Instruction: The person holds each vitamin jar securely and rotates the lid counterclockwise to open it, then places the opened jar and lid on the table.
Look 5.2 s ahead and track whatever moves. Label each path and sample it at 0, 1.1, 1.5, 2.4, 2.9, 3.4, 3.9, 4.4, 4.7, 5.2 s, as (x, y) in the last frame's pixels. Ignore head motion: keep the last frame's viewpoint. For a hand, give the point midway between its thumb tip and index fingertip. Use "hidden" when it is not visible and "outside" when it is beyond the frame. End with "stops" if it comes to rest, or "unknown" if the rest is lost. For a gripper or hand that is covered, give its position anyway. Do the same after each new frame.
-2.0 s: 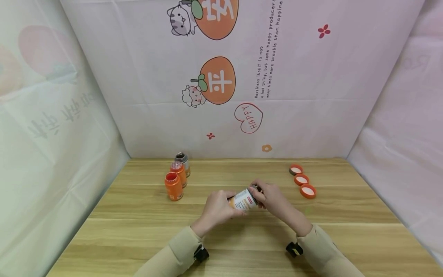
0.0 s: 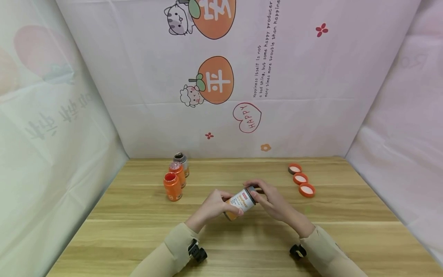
right hand: (252, 189) (251, 184) (252, 186) (252, 190) (254, 194) (257, 196) (256, 187) stops

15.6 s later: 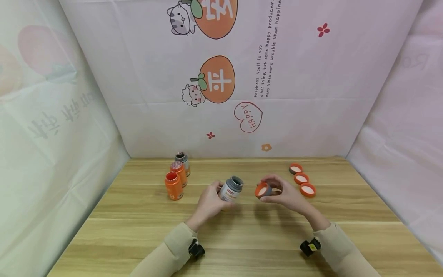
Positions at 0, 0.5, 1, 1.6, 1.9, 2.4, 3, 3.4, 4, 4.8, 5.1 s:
gray vitamin jar with white and orange label: (230, 190) (220, 188) (212, 188) (204, 190) (199, 192) (193, 195) (186, 196) (181, 196) (173, 198) (169, 197) (169, 196)
gray lid with orange inner rim: (263, 190) (266, 191) (271, 195) (280, 199) (287, 200) (295, 201) (305, 203) (308, 204) (311, 204) stops
left hand: (236, 196) (228, 194) (219, 194) (212, 195) (207, 196) (201, 197) (194, 199) (188, 200) (181, 202) (175, 203) (175, 201)
right hand: (266, 190) (269, 190) (274, 194) (282, 198) (288, 199) (296, 200) (306, 202) (311, 204) (315, 204) (318, 203) (319, 203)

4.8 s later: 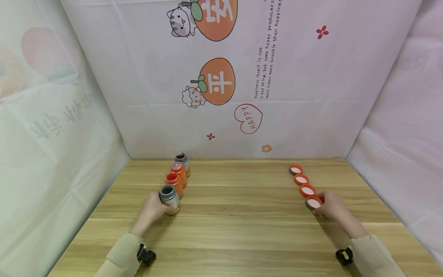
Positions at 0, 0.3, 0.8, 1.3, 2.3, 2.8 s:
left hand: (176, 205) (176, 204) (175, 204) (173, 215) (203, 204) (216, 188)
right hand: (319, 204) (320, 204) (323, 209) (326, 219) (308, 215) (286, 199)

